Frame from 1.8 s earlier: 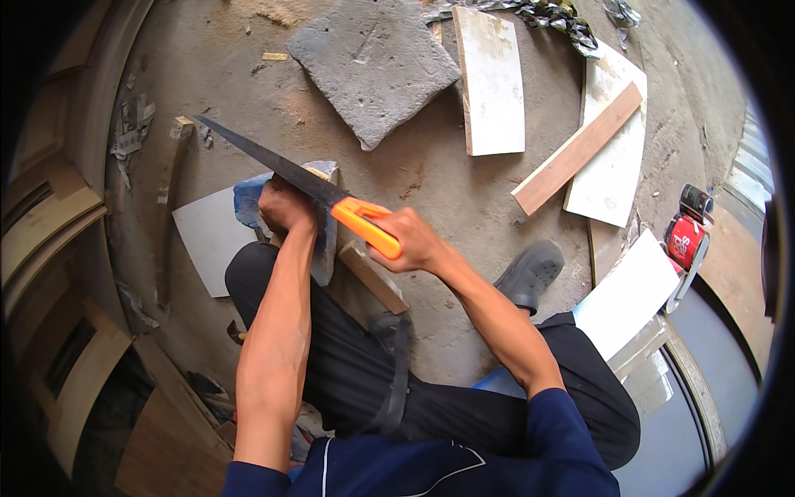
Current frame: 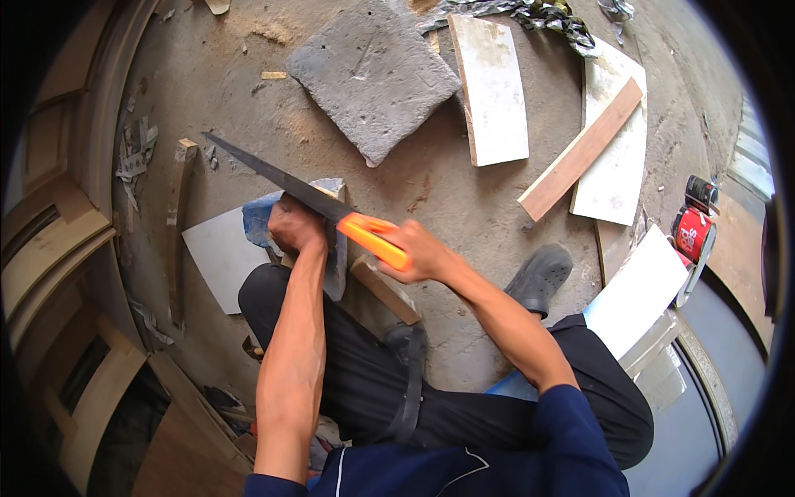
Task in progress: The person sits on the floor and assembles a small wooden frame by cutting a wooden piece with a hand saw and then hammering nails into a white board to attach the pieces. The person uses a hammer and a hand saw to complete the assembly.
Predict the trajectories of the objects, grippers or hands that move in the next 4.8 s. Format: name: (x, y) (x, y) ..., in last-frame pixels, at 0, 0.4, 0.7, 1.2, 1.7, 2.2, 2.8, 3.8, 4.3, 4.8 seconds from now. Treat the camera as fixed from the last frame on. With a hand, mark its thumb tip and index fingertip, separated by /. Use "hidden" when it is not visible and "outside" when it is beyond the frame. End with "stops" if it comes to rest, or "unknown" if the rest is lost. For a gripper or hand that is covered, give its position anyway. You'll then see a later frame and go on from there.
hand saw with orange handle: (316, 200) (366, 218) (353, 193) (349, 174) (291, 229) (322, 213) (360, 193) (319, 204) (341, 219) (345, 221)
short wooden block: (291, 257) (311, 221) (315, 210) (304, 221) hidden hidden hidden hidden hidden (320, 202)
left hand: (288, 190)/(298, 204) (289, 196)/(297, 213) (286, 188)/(295, 204) (283, 155)/(293, 159) (279, 187)/(302, 172) (272, 187)/(281, 172) (305, 183)/(313, 190) (283, 188)/(293, 202) (274, 192)/(291, 209) (276, 190)/(294, 206)
right hand: (389, 268)/(386, 255) (418, 283)/(419, 275) (419, 270)/(425, 267) (432, 262)/(454, 261) (428, 316)/(454, 320) (441, 316)/(453, 323) (512, 263)/(522, 279) (377, 279)/(382, 274) (413, 286)/(414, 281) (421, 289)/(425, 283)

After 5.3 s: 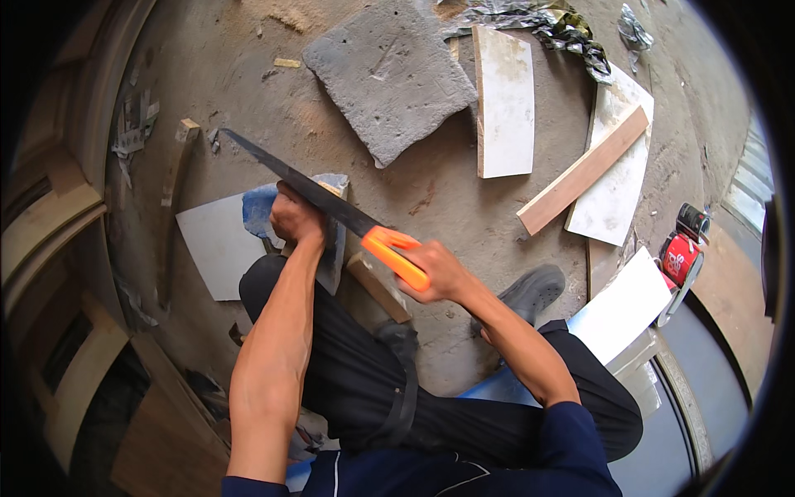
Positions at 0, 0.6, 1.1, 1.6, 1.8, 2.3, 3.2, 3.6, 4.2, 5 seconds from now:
hand saw with orange handle: (333, 206) (327, 199) (346, 213) (360, 221) (360, 221) (316, 196) (318, 197) (355, 219) (355, 197) (517, 301)
short wooden block: (325, 195) hidden hidden hidden hidden hidden (327, 196) (325, 200) (322, 206) (312, 222)
left hand: (284, 179)/(300, 195) (289, 178)/(297, 197) (282, 180)/(294, 199) (280, 179)/(295, 197) (279, 179)/(295, 196) (283, 176)/(296, 194) (302, 175)/(305, 193) (285, 178)/(300, 197) (286, 176)/(301, 193) (334, 186)/(329, 176)
right hand: (399, 279)/(404, 271) (396, 276)/(402, 267) (414, 290)/(419, 279) (426, 300)/(430, 291) (428, 299)/(430, 291) (377, 267)/(385, 256) (388, 269)/(394, 263) (419, 292)/(421, 285) (418, 279)/(421, 274) (533, 356)/(548, 340)

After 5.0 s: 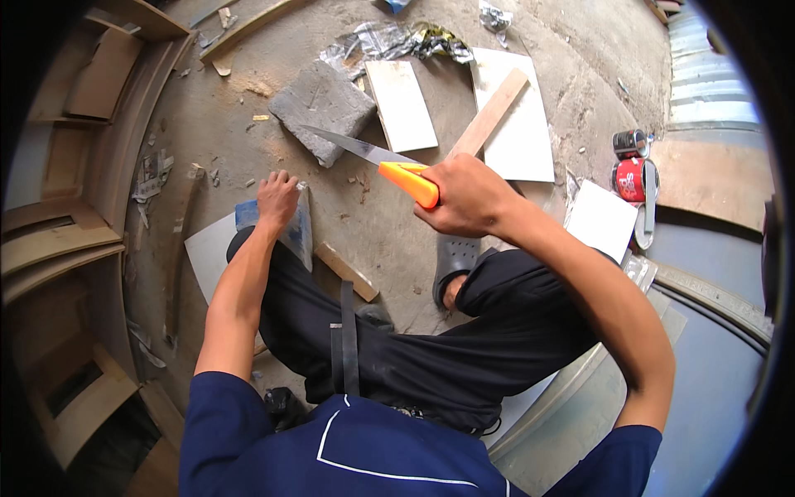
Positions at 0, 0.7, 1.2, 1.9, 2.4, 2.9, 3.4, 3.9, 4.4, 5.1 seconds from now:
hand saw with orange handle: (375, 155) (330, 119) (315, 118) (255, 116) (250, 109) (277, 92) (244, 133) (264, 124) (306, 170) (287, 201)
short wooden block: (284, 222) (279, 234) (300, 222) (289, 199) (309, 207) (294, 181) (283, 207) (277, 206) (274, 233) (267, 250)
left hand: (297, 193)/(293, 186) (297, 196)/(290, 180) (288, 193)/(285, 177) (282, 193)/(270, 155) (268, 187)/(268, 160) (277, 176)/(273, 153) (249, 190)/(286, 161) (231, 183)/(272, 182) (260, 196)/(268, 210) (259, 206)/(266, 215)
right hand: (421, 206)/(434, 197) (374, 147)/(387, 146) (355, 142)/(369, 138) (311, 175)/(299, 149) (297, 182)/(283, 144) (304, 179)/(299, 141) (302, 209)/(286, 172) (277, 192)/(283, 162) (321, 209)/(337, 203) (331, 234)/(333, 226)

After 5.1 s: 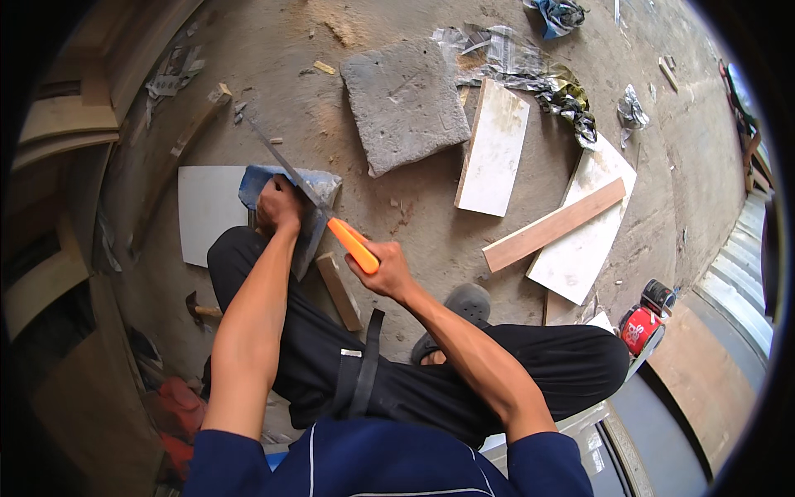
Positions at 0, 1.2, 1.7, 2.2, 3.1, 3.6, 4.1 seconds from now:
hand saw with orange handle: (313, 199) (305, 194) (301, 186) (305, 197) (312, 198) (311, 195) (335, 221)
short wooden block: (267, 227) (302, 194) (302, 194) (301, 195) hidden hidden hidden
right hand: (348, 265)/(353, 255) (339, 262)/(345, 253) (336, 249)/(340, 240) (340, 265)/(345, 257) (354, 266)/(360, 261) (353, 263)/(360, 259) (374, 290)/(380, 285)

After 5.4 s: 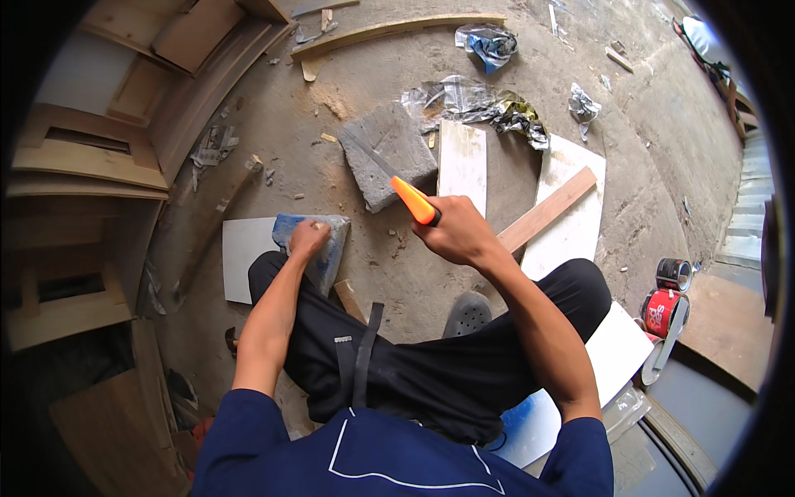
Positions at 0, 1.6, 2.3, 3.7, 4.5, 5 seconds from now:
hand saw with orange handle: (388, 171) (251, 221) (337, 197) (371, 217) (313, 263) (313, 263)
short wooden block: (313, 231) (283, 258) (282, 246) (291, 292) (323, 242) (287, 269)
square white board: (251, 256) (251, 256) (251, 256) (251, 256) (251, 256) (267, 247)
left hand: (326, 226)/(320, 227) (240, 281)/(263, 246) (250, 275)/(227, 260) (264, 262)/(266, 257) (274, 258)/(278, 266) (284, 272)/(282, 298)
right hand: (417, 224)/(423, 217) (308, 283)/(305, 239) (358, 215)/(374, 210) (408, 275)/(407, 255) (308, 262)/(318, 236) (294, 284)/(288, 257)

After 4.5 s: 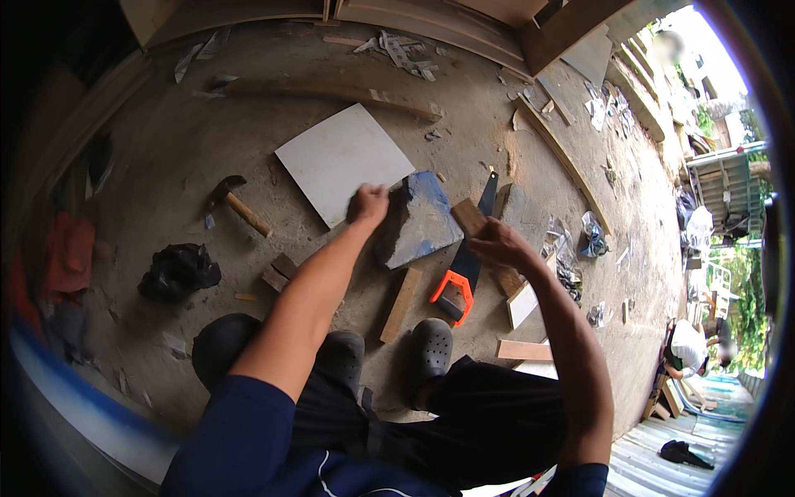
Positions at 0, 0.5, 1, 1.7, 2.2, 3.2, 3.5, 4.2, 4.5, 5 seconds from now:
short wooden block: (487, 246) (479, 239) (479, 221) (488, 214) (486, 222) (424, 243) (365, 242) (373, 200) (374, 204) (379, 216)
square white board: (343, 162) (347, 162) (341, 163) (323, 151) (278, 151) (320, 162) (305, 175) (318, 178) (312, 168) (318, 162)
left hand: (380, 187)/(367, 194) (340, 197)/(301, 209) (345, 192)/(309, 208) (278, 167)/(284, 184) (305, 199)/(333, 214) (281, 191)/(278, 211) (263, 206)/(279, 221) (282, 208)/(284, 220) (273, 199)/(262, 212) (280, 179)/(260, 185)
right hand: (462, 243)/(476, 234) (480, 258)/(485, 233) (489, 242)/(491, 219) (498, 235)/(498, 207) (493, 241)/(495, 212) (407, 248)/(415, 232) (348, 236)/(368, 219) (371, 205)/(384, 185) (369, 212)/(379, 196) (377, 219)/(373, 190)

